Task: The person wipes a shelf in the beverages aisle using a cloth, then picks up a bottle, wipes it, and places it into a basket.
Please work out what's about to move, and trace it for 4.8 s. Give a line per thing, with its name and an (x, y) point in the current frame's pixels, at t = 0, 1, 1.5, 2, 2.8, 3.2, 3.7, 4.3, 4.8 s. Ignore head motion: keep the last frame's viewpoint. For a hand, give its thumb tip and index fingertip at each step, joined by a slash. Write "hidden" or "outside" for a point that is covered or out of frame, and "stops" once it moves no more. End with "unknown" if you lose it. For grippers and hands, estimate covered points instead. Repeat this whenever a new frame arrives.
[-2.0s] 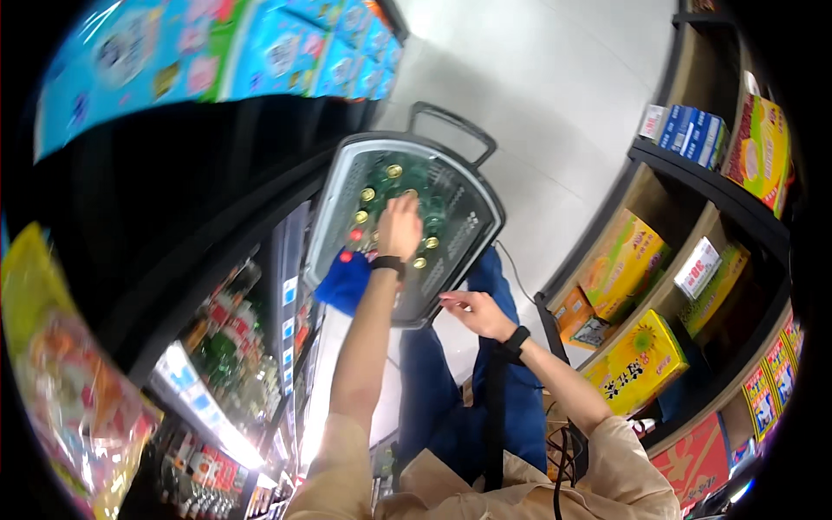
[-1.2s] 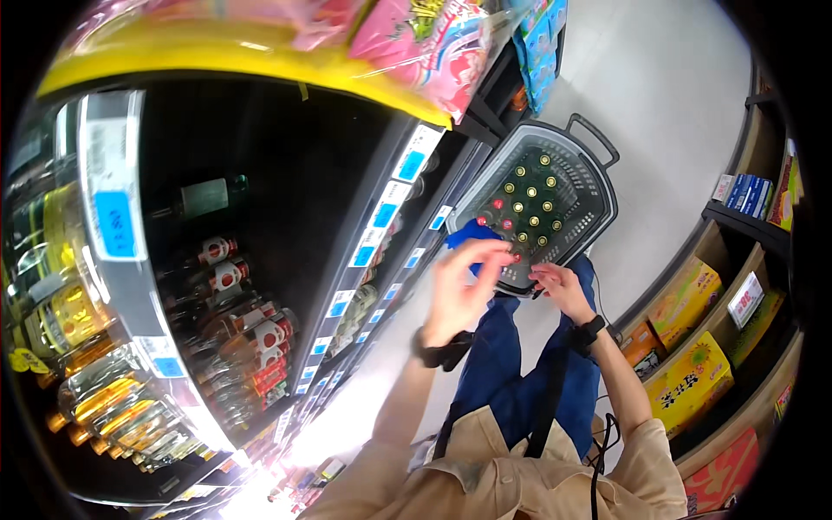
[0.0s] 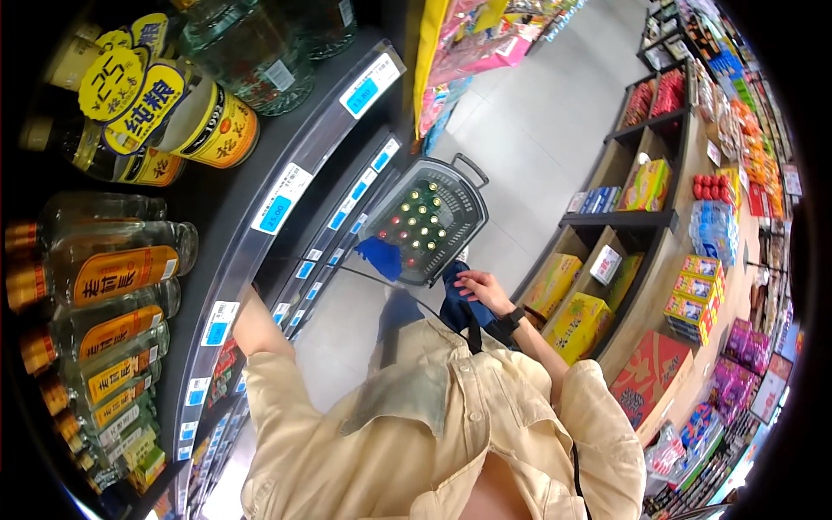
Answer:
green glass bottle with gold cap: hidden hidden hidden hidden (457, 262) (465, 257) (460, 241) (461, 220) (453, 212)
left hand: (205, 249)/(202, 246) (217, 269)/(212, 268) (220, 227)/(211, 227) (264, 226)/(250, 224) (447, 309)/(456, 301) (456, 292)/(471, 280) (452, 265)/(448, 253) (453, 246)/(447, 234) (452, 229)/(446, 221)
right hand: (465, 280)/(456, 276) (459, 283)/(452, 279) (457, 274)/(451, 273) (456, 274)/(449, 273) (454, 253)/(431, 265) (460, 256)/(448, 258) (455, 239)/(445, 247) (455, 220)/(459, 233) (466, 235)/(459, 240)

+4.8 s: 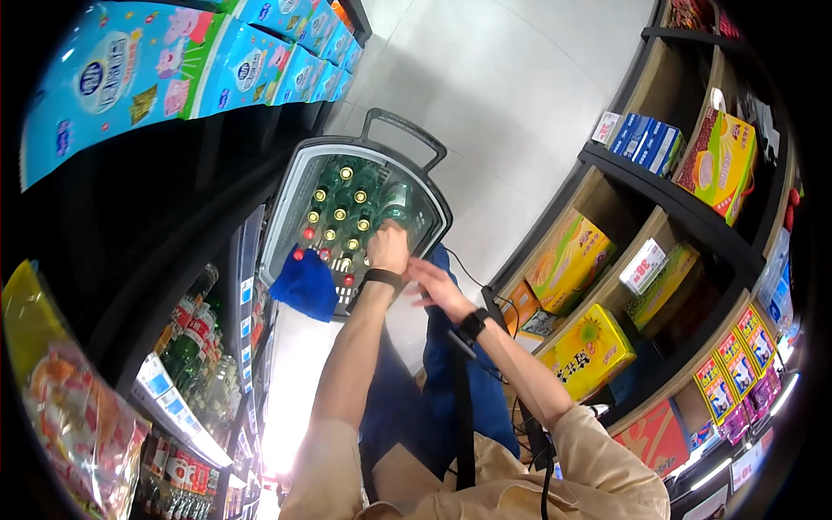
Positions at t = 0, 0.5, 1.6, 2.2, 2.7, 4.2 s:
green glass bottle with gold cap: (394, 208) (389, 200) (388, 186) (385, 202) (381, 213) (381, 213)
blue cloth: (306, 286) (306, 286) (306, 286) (306, 286) (306, 286) (354, 477)
left hand: (395, 237)/(385, 222) (390, 215)/(380, 201) (388, 202)/(382, 196) (395, 230)/(392, 213) (338, 315)/(337, 310) (332, 481)/(335, 482)
right hand: (412, 269)/(406, 262) (418, 286)/(404, 282) (423, 288)/(411, 286) (427, 298)/(416, 293) (424, 305)/(415, 300) (353, 515)/(359, 504)

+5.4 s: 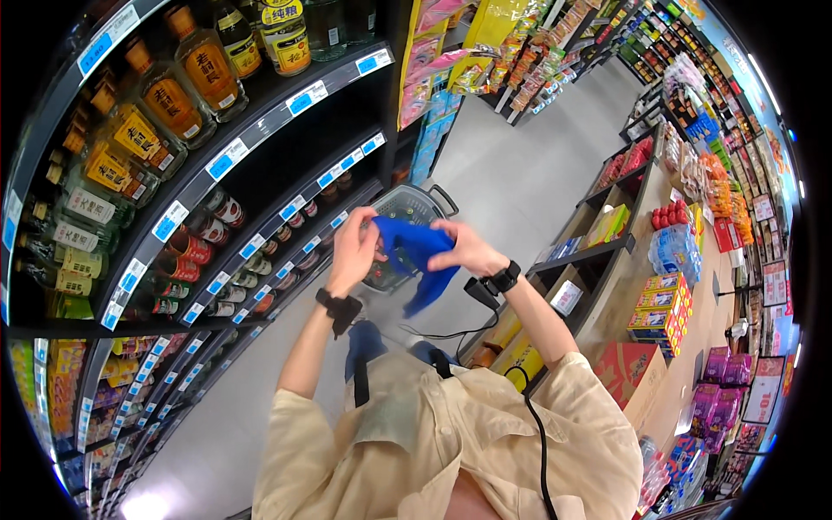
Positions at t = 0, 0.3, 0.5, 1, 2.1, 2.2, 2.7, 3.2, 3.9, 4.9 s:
blue cloth: (416, 253) (376, 261) (369, 274) (378, 259) (295, 170) (288, 153) (272, 135) hidden hidden (294, 138)
left hand: (377, 226)/(379, 219) (360, 271)/(359, 261) (334, 296)/(330, 285) (331, 268)/(327, 262) (231, 154)/(230, 147) (222, 127)/(223, 120) (231, 161)/(234, 161) (256, 139)/(251, 136) (353, 100)/(350, 94) (310, 121)/(314, 107)
right hand: (426, 261)/(424, 241) (417, 274)/(405, 261) (416, 270)/(401, 258) (421, 247)/(412, 251) (340, 122)/(335, 109) (325, 99)/(322, 86) (316, 99)/(317, 98) (391, 201)/(384, 194) (462, 263)/(457, 260) (473, 270)/(468, 268)

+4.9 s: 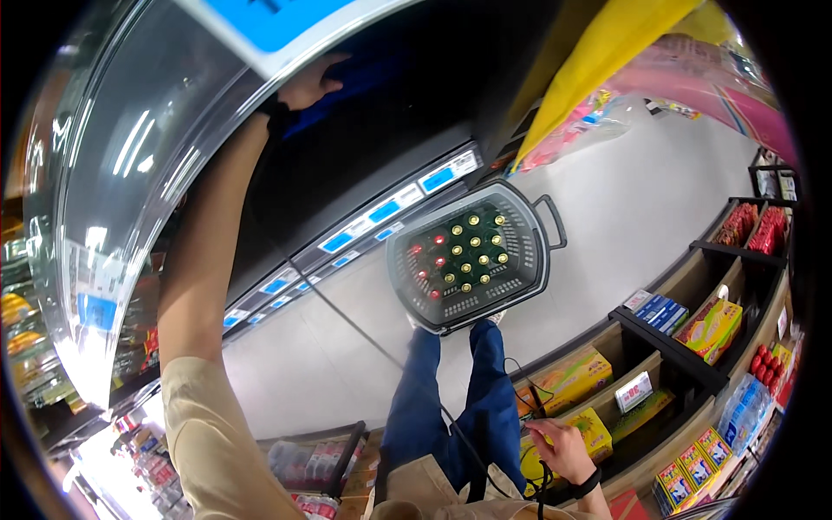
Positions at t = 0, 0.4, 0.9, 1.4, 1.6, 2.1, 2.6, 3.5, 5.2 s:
blue cloth: (325, 94) (216, 152) (207, 229) (231, 223) (257, 211) (359, 49) (224, 244) (232, 242) (281, 112)
left hand: (334, 81)/(344, 51) (187, 174)/(191, 162) (196, 271)/(206, 232) (260, 256)/(238, 212) (292, 226)/(269, 188) (295, 59)/(307, 43) (196, 249)/(209, 229) (248, 281)/(225, 231) (294, 109)/(281, 93)
right hand: (535, 435)/(531, 427) (536, 431)/(531, 424) (554, 429)/(548, 424) (553, 424)/(547, 419) (554, 424)/(548, 418) (563, 430)/(558, 424) (553, 424)/(548, 418) (553, 426)/(548, 420) (549, 430)/(545, 424)

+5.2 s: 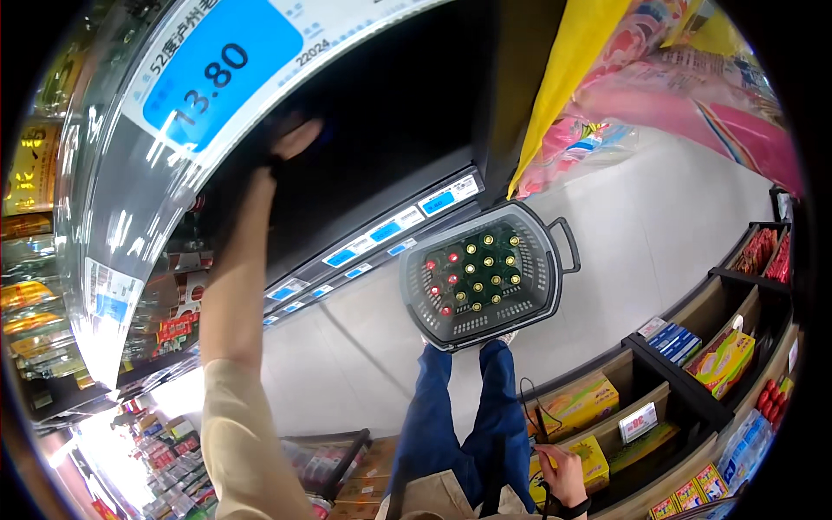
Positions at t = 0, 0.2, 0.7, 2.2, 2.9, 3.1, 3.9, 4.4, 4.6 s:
blue cloth: (309, 125) hidden hidden hidden (251, 218) (260, 226) (473, 149) (306, 200) (393, 168)
left hand: (321, 123)/(310, 107) (401, 92)/(392, 69) (260, 120)/(273, 98) (407, 83)/(397, 53) (262, 247)/(251, 228) (277, 256)/(260, 246) (469, 155)/(446, 124) (312, 229)/(296, 209) (416, 173)/(390, 172)
right hand: (541, 457)/(538, 451) (539, 457)/(535, 451) (539, 452)/(536, 446) (523, 462)/(520, 457) (541, 453)/(539, 446) (542, 451)/(538, 445) (527, 450)/(523, 443) stops

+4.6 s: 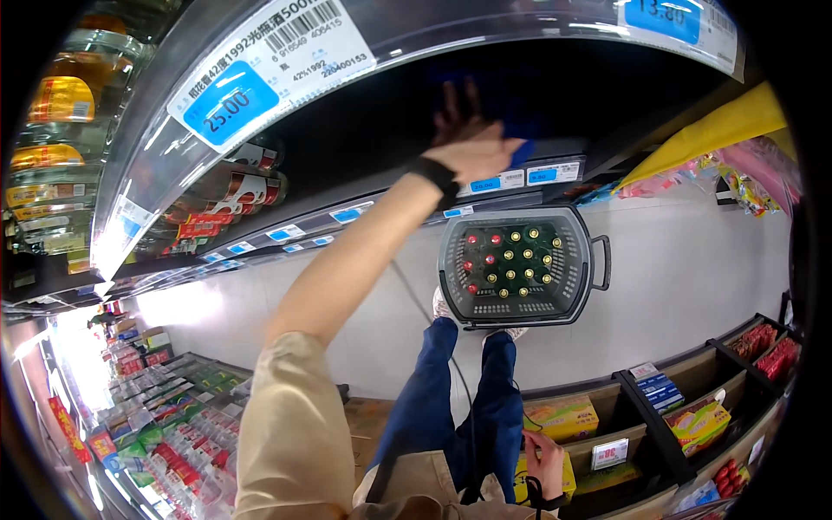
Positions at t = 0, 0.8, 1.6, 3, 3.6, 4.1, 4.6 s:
blue cloth: (494, 130) hidden hidden (383, 167) hidden hidden (515, 104)
left hand: (519, 141)/(486, 133) (315, 53)/(340, 45) (559, 95)/(537, 65) (384, 176)/(366, 175) (364, 84)/(352, 68) (375, 46)/(367, 40) (508, 96)/(494, 77)
right hand: (531, 441)/(528, 434) (533, 435)/(531, 429) (527, 442)/(526, 434) (527, 434)/(526, 427) (530, 433)/(527, 426) (523, 436)/(522, 430) (514, 432)/(513, 424)

